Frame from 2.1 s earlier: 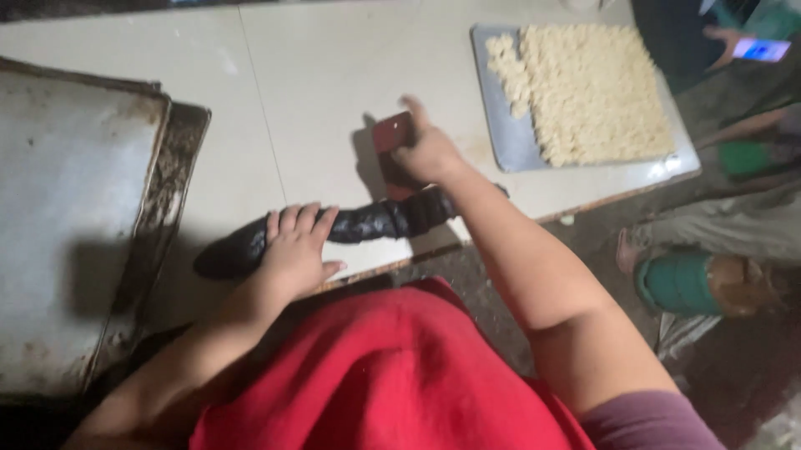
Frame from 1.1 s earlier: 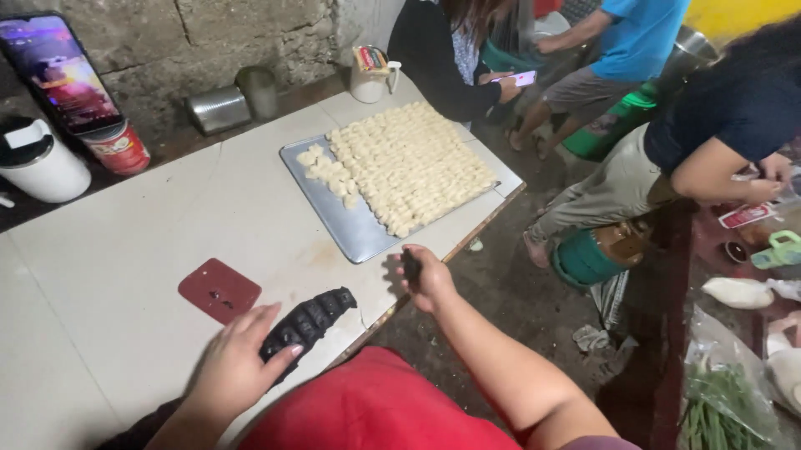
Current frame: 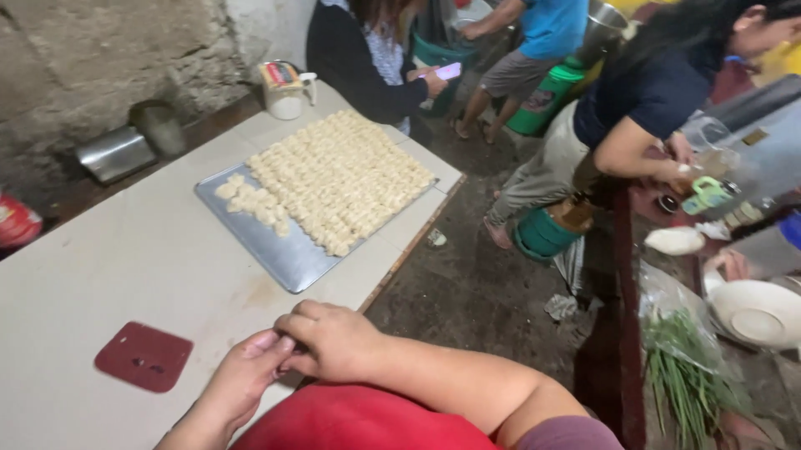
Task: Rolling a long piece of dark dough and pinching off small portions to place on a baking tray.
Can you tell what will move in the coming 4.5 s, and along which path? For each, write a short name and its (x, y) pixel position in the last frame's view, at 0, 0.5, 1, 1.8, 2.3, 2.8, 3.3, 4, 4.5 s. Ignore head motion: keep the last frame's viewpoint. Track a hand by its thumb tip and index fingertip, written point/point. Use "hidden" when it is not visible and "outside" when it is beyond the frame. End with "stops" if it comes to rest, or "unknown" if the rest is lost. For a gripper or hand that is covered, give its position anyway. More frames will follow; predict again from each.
dark dough portion: (290, 345) (276, 336) (258, 348) (298, 328) (376, 339) (371, 319) (386, 336) (364, 336) (299, 331)
small dark dough scrap: hidden hidden hidden hidden (214, 364) (252, 353) hidden hidden hidden
left hand: (294, 340)/(304, 335) (280, 339)/(288, 338) (261, 339)/(271, 331) (267, 337)/(275, 333) (198, 355)/(221, 350) (248, 361)/(254, 340) (257, 363)/(262, 347) (295, 357)/(296, 337) (306, 337)/(313, 309)
right hand: (284, 358)/(278, 328) (274, 349)/(268, 327) (260, 353)/(248, 330) (287, 340)/(283, 324) (368, 313)/(362, 327) (366, 299)/(359, 308) (379, 298)/(374, 325) (362, 314)/(353, 325) (309, 322)/(304, 321)

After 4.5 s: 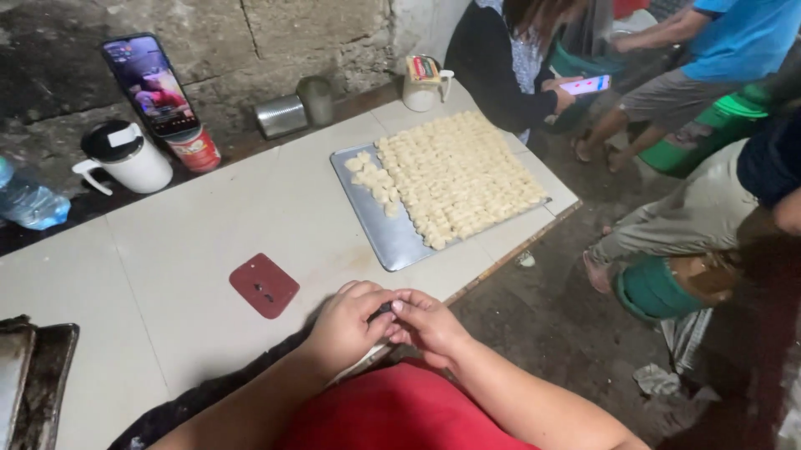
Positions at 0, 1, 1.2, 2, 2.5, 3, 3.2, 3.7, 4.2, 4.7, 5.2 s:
dark dough portion: (383, 310) (511, 345) (523, 351) (499, 331) (431, 303) (433, 302) (434, 286) (441, 277) (441, 287) (423, 298) (423, 292)
pale dough piece: hidden (393, 215) (397, 216) (433, 300) (430, 304) (434, 303) (435, 284) (442, 278) (441, 288) (422, 298) (423, 293)
left hand: (390, 318)/(402, 294) (381, 237)/(383, 227) (399, 220)/(402, 212) (459, 281)/(457, 259) (428, 299)/(429, 289) (426, 298)/(425, 280) (432, 293)/(431, 264) (442, 278)/(442, 262) (439, 295)/(442, 286) (426, 297)/(429, 292) (419, 296)/(423, 280)
right hand: (393, 304)/(389, 302) (510, 331)/(508, 329) (522, 338)/(521, 334) (500, 344)/(489, 315) (437, 314)/(433, 284) (439, 306)/(433, 283) (441, 294)/(436, 274) (444, 293)/(449, 266) (441, 303)/(440, 285) (445, 317)/(432, 306) (434, 306)/(427, 288)

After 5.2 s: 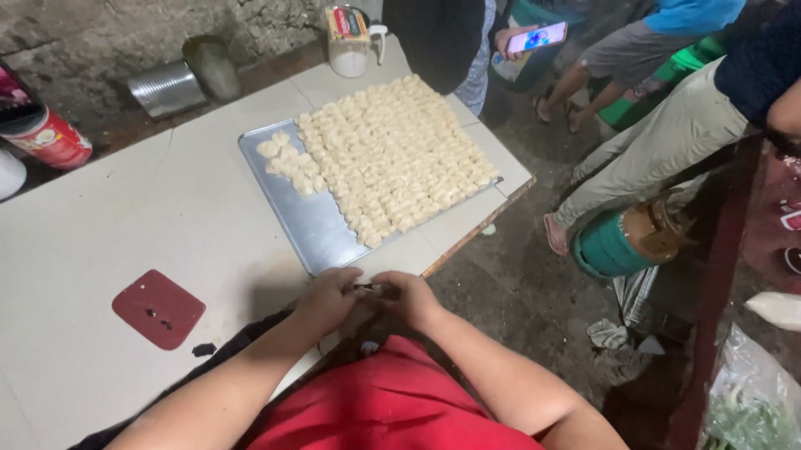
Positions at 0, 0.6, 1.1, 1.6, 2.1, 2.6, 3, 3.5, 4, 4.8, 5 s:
pale dough piece: (364, 288) (344, 279) (326, 272) outside outside hidden hidden hidden hidden hidden hidden
dark dough portion: hidden hidden hidden (287, 327) (287, 327) (287, 327) (300, 328) (309, 320) (322, 300) (333, 305) (336, 307)
left hand: (360, 291)/(364, 273) (360, 294)/(373, 275) (340, 279)/(330, 253) outside outside outside (31, 397)/(19, 382) (324, 320)/(315, 299) (334, 295)/(328, 284) (209, 336)/(216, 325) (207, 349)/(216, 340)
right hand: (376, 302)/(368, 282) (379, 281)/(374, 278) (466, 269)/(465, 262) (281, 340)/(281, 324) (297, 377)/(296, 363) (365, 345)/(376, 314) (308, 341)/(305, 304) (339, 324)/(312, 304) (327, 315)/(313, 282) (345, 323)/(337, 309) (330, 276)/(331, 295)

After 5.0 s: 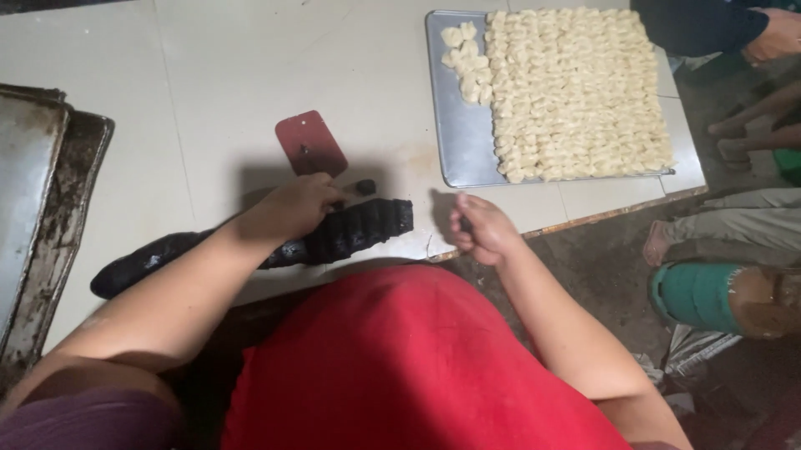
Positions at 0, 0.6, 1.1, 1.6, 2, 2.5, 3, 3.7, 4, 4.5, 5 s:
dark dough portion: (464, 224) (450, 196) (553, 285) (586, 337) (567, 302) (525, 240) (490, 240) (501, 215) (512, 215) (472, 230) (477, 222)
pale dough piece: (452, 36) (452, 36) (452, 36) (444, 23) (473, 224) (468, 235) (477, 235) (501, 213) (520, 212) (473, 226) (477, 223)
left hand: (332, 207)/(339, 203) (432, 191)/(440, 178) (433, 78)/(441, 85) (444, 40)/(437, 29) (487, 229)/(474, 223) (484, 219)/(480, 207) (459, 240)/(480, 221) (499, 209)/(501, 198) (515, 241)/(525, 197) (473, 225)/(476, 218) (472, 225)/(479, 219)
right hand: (462, 193)/(453, 211) (458, 185)/(444, 182) (554, 278)/(548, 268) (588, 332)/(585, 323) (567, 297)/(566, 289) (506, 251)/(532, 219) (468, 252)/(471, 224) (488, 238)/(510, 191) (508, 222)/(514, 200) (477, 240)/(474, 225) (467, 226)/(469, 216)

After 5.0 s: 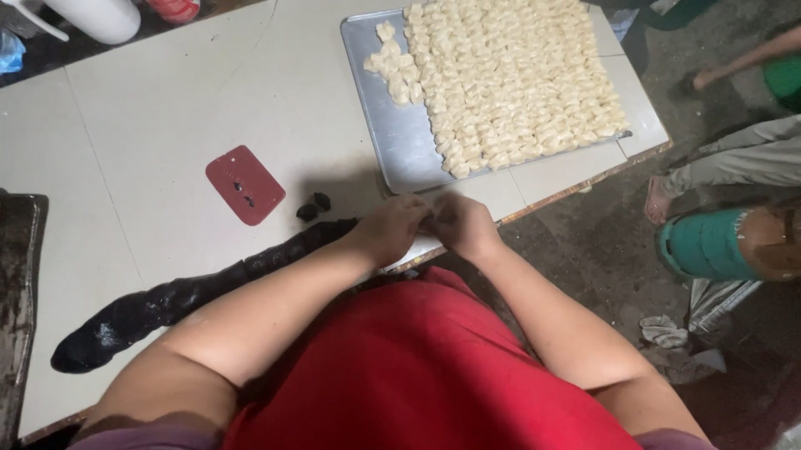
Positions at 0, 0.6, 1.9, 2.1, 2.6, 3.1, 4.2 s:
pale dough piece: (429, 221) (431, 215) (41, 240) outside outside stops
dark dough portion: (355, 230) (355, 230) (355, 230) (355, 230) (363, 246) (375, 218) (392, 216)
left hand: (426, 224)/(435, 216) (422, 238)/(439, 213) outside outside (187, 281)/(180, 248) (374, 235)/(369, 196) (365, 207)/(367, 196)
right hand: (426, 225)/(427, 215) (441, 214)/(434, 201) (399, 264)/(404, 260) (384, 261)/(393, 249) (367, 251)/(375, 231) (373, 238)/(366, 190) (380, 225)/(386, 200)

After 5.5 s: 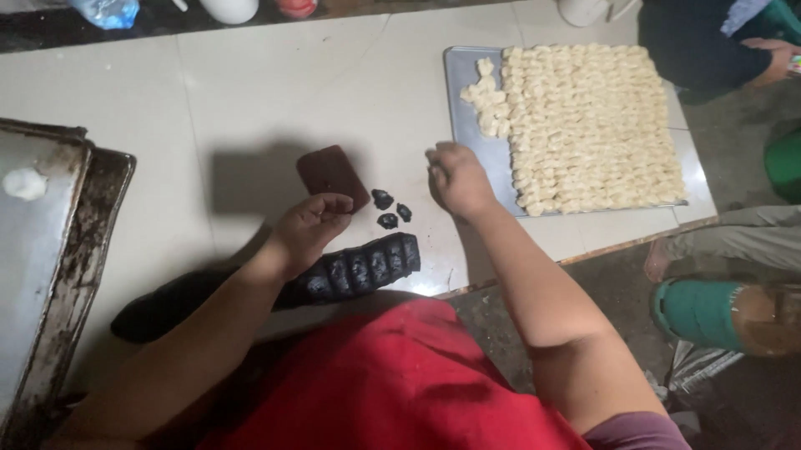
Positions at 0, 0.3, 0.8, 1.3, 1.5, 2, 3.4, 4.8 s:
dark dough portion: (434, 175) (454, 197) (492, 238) (535, 285) (551, 292) (566, 349) (531, 280) (510, 250)
pale dough piece: hidden hidden hidden hidden hidden (487, 125) (480, 268) (509, 251)
left hand: (348, 215)/(350, 202) (342, 216)/(343, 201) (393, 209)/(399, 198) (412, 222)/(415, 205) (404, 214)/(410, 197) (487, 133)/(493, 118) (506, 245)/(486, 238) (507, 249)/(511, 226)
right hand: (433, 166)/(430, 156) (437, 268)/(426, 256) (446, 270)/(435, 255) (539, 256)/(523, 268) (561, 283)/(551, 274) (570, 336)/(565, 340) (521, 295)/(533, 262) (505, 266)/(511, 238)

